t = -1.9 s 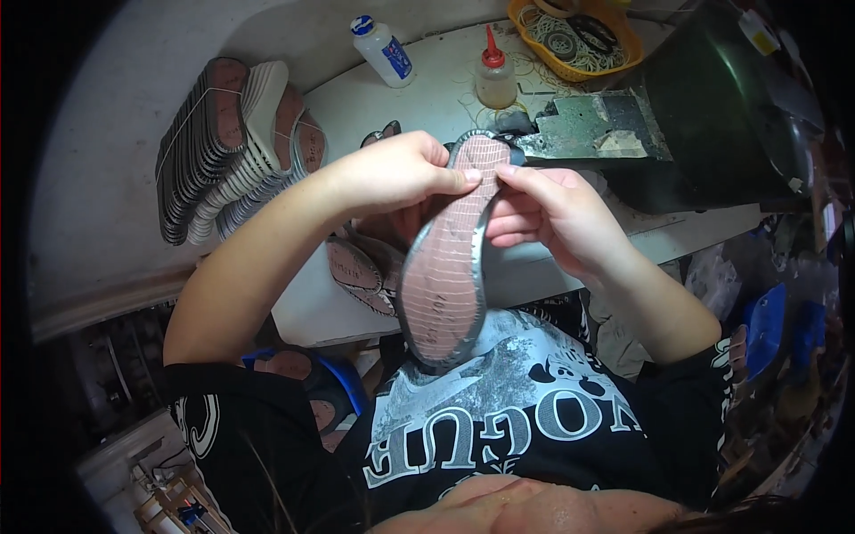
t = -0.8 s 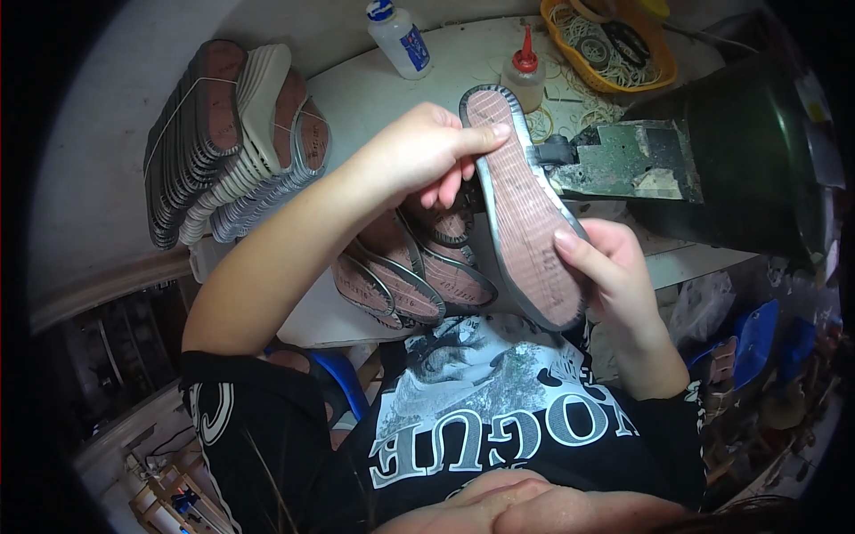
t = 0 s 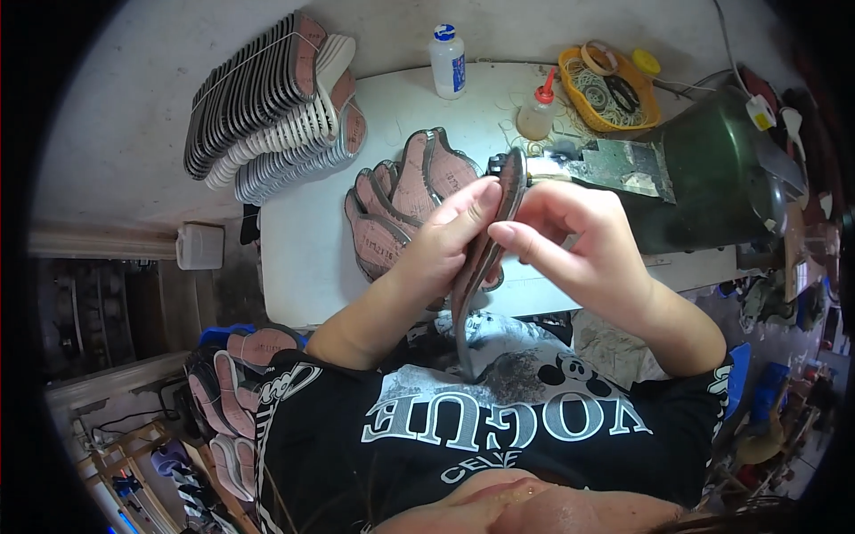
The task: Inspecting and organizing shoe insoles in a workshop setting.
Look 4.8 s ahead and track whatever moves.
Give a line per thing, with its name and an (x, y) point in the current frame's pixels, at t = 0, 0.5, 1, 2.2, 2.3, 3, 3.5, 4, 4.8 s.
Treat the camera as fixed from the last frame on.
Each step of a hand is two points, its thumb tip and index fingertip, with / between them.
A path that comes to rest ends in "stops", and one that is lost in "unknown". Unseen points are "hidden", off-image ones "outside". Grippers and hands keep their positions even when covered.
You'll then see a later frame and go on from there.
pink insole with silver-grey trim: (484, 254) (505, 239) (515, 225) (527, 241) (538, 234) (430, 243) (432, 273) (466, 312) (515, 269)
left hand: (486, 182)/(521, 196) (523, 258)/(509, 200) (516, 249)/(509, 204) (531, 176)/(512, 213) (535, 178)/(512, 218) (417, 182)/(450, 203) (418, 213)/(457, 245) (496, 229)/(523, 281) (549, 294)/(553, 225)
right hand: (505, 235)/(523, 235) (546, 226)/(544, 208) (547, 221)/(550, 221) (546, 213)/(542, 238) (556, 212)/(553, 238) (430, 365)/(444, 250) (431, 390)/(451, 280) (491, 292)/(536, 243) (575, 256)/(599, 213)

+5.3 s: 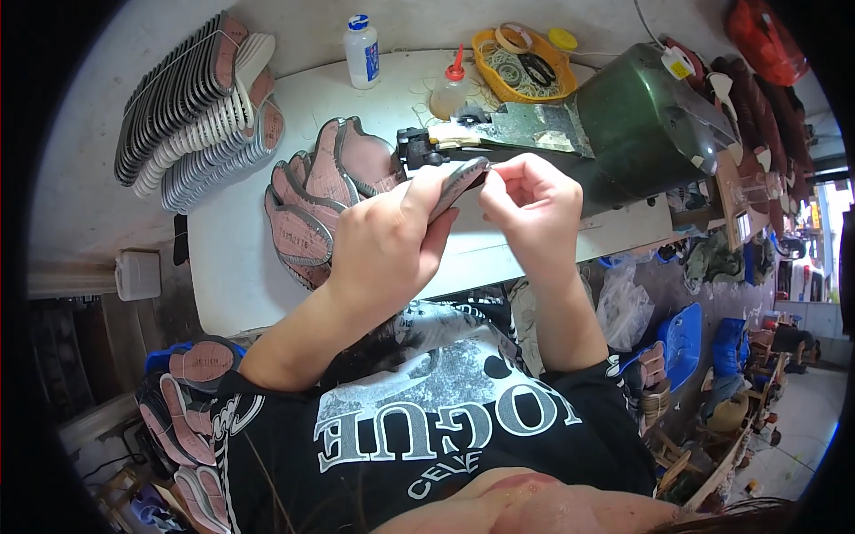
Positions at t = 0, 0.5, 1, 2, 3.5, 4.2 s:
pink insole with silver-grey trim: (454, 188) (425, 198) (400, 220) (241, 248) (359, 180) (335, 180)
white bottle with blue cap: (361, 52) (361, 52) (361, 52) (374, 45) (334, 70) (375, 58)
left hand: (450, 217)/(444, 178) (436, 222)/(417, 182) (421, 209)/(408, 168) (205, 224)/(216, 212) (336, 144)/(341, 129) (315, 153)/(326, 142)
right hand: (486, 179)/(486, 183) (470, 174)/(465, 184) (465, 181)/(482, 201) (367, 63)/(382, 38) (381, 81)/(335, 42) (374, 69)/(396, 52)

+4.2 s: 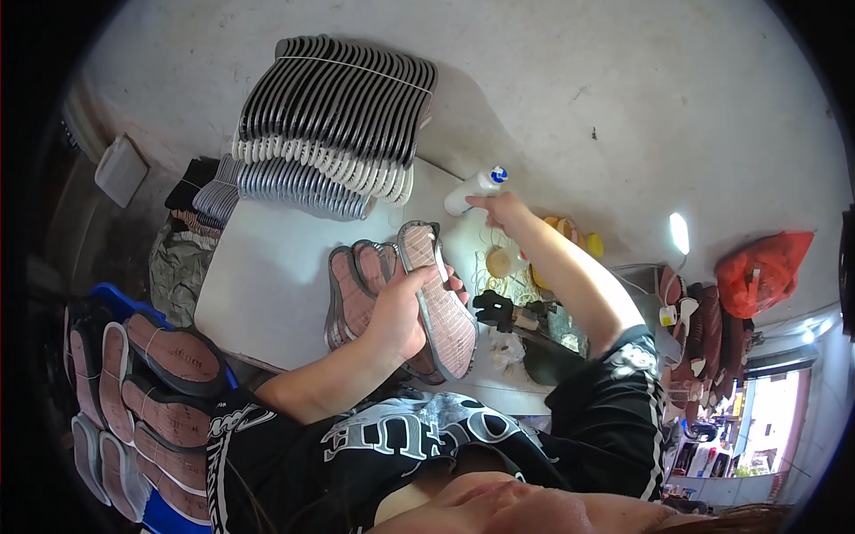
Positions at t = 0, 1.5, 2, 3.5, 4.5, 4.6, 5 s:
pink insole with silver-grey trim: (437, 302) (496, 389) (490, 377) (514, 397) (501, 411) stops
left hand: (433, 271)/(444, 266) (489, 339)/(512, 324) (482, 331)/(511, 330) (523, 376)/(532, 365) (522, 394)/(497, 392) stops
right hand: (467, 198)/(485, 191) (515, 380)/(539, 335) (495, 392)/(509, 354) (554, 381)/(540, 366) (526, 404)/(520, 389) (523, 406)/(516, 390) (526, 406)/(522, 396)

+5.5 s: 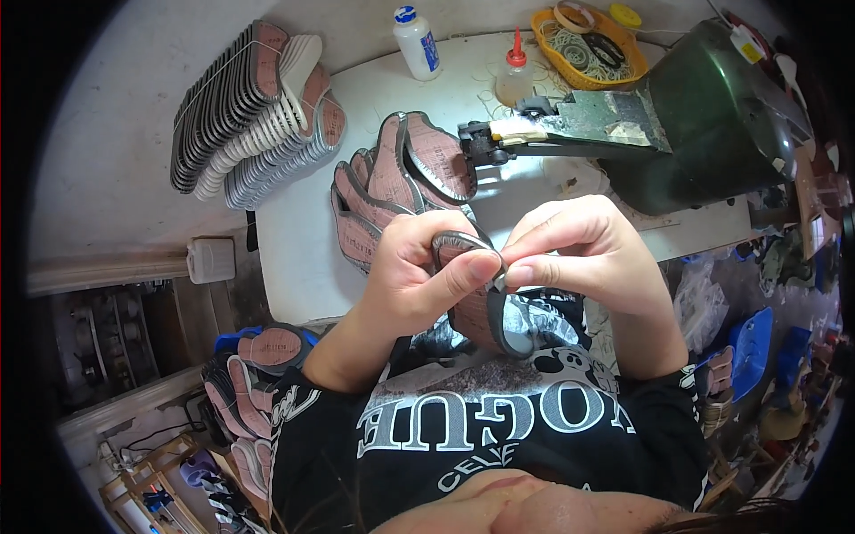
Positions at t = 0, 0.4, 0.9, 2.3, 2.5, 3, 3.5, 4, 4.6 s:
pink insole with silver-grey trim: (478, 302) (469, 291) (468, 289) (514, 223) (471, 201) (478, 197) (399, 225) (375, 235) (375, 260)
loose pile of pink insoles: (395, 184) (395, 184) (395, 184) (395, 184) (395, 184) (395, 184) (395, 184) (396, 215) (388, 228)
left hand: (496, 266)/(478, 269) (482, 244)/(478, 254) (474, 236)/(472, 250) (485, 228)/(500, 221) (456, 177)/(464, 185) (481, 151)/(476, 175) (295, 189)/(316, 190) (355, 215)/(362, 204) (347, 221)/(364, 226)
right hand: (514, 283)/(503, 268) (502, 273)/(511, 260) (490, 279)/(505, 260) (557, 176)/(544, 184) (493, 213)/(474, 229) (509, 170)/(496, 193) (444, 246)/(442, 232) (381, 241)/(388, 168) (376, 254)/(376, 198)

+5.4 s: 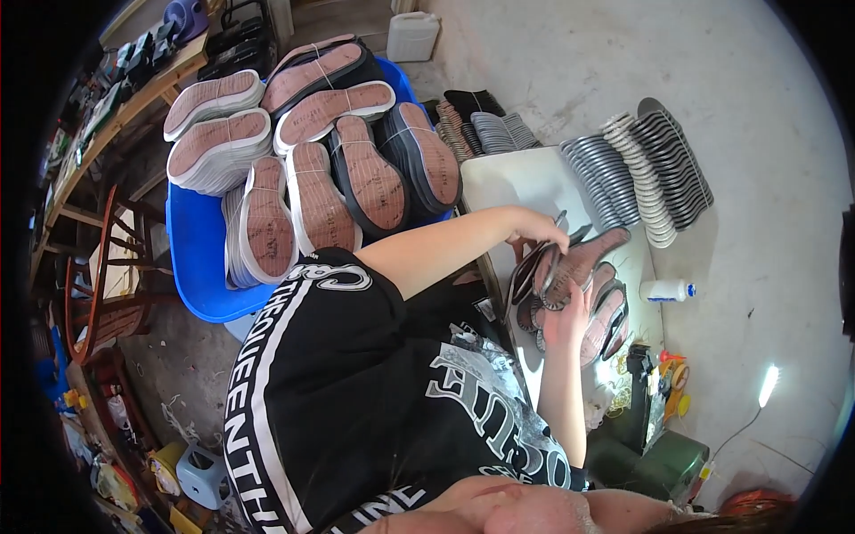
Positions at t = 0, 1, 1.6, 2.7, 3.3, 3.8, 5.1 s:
loose pile of pink insoles: (572, 296) (556, 287) (570, 300) (563, 302) (568, 300) (566, 295) (565, 285)
left hand: (568, 253)/(556, 256) (531, 246)/(530, 242) (553, 227)/(529, 229) (563, 277)/(549, 227) (543, 280)/(563, 240) (548, 282)/(573, 246) (566, 260)/(555, 199)
right hand: (571, 284)/(585, 264) (523, 289)/(553, 267) (529, 297)/(561, 266) (572, 353)/(587, 357) (592, 321)/(606, 329) (572, 320)/(597, 319) (506, 284)/(561, 263)

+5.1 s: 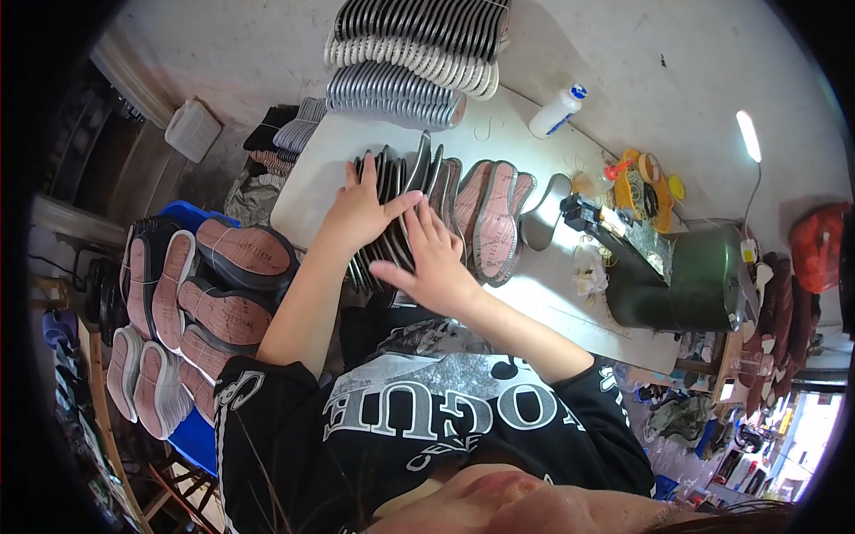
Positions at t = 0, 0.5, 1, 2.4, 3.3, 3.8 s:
loose pile of pink insoles: (434, 220) (434, 220) (433, 222) (426, 223) (409, 227) (413, 225)
pink insole with silver-grey trim: (545, 211) (545, 211) (545, 211) (545, 211) (545, 211) (520, 239)
left hand: (415, 198)/(363, 156) (415, 192)/(371, 154) (437, 206)/(381, 154) (466, 254)/(457, 230) (475, 274)/(470, 230) (475, 272)/(477, 214)
right hand: (379, 280)/(411, 209) (436, 256)/(443, 252) (420, 275)/(426, 268) (473, 232)/(489, 218) (505, 275)/(509, 261) (497, 289)/(495, 280)

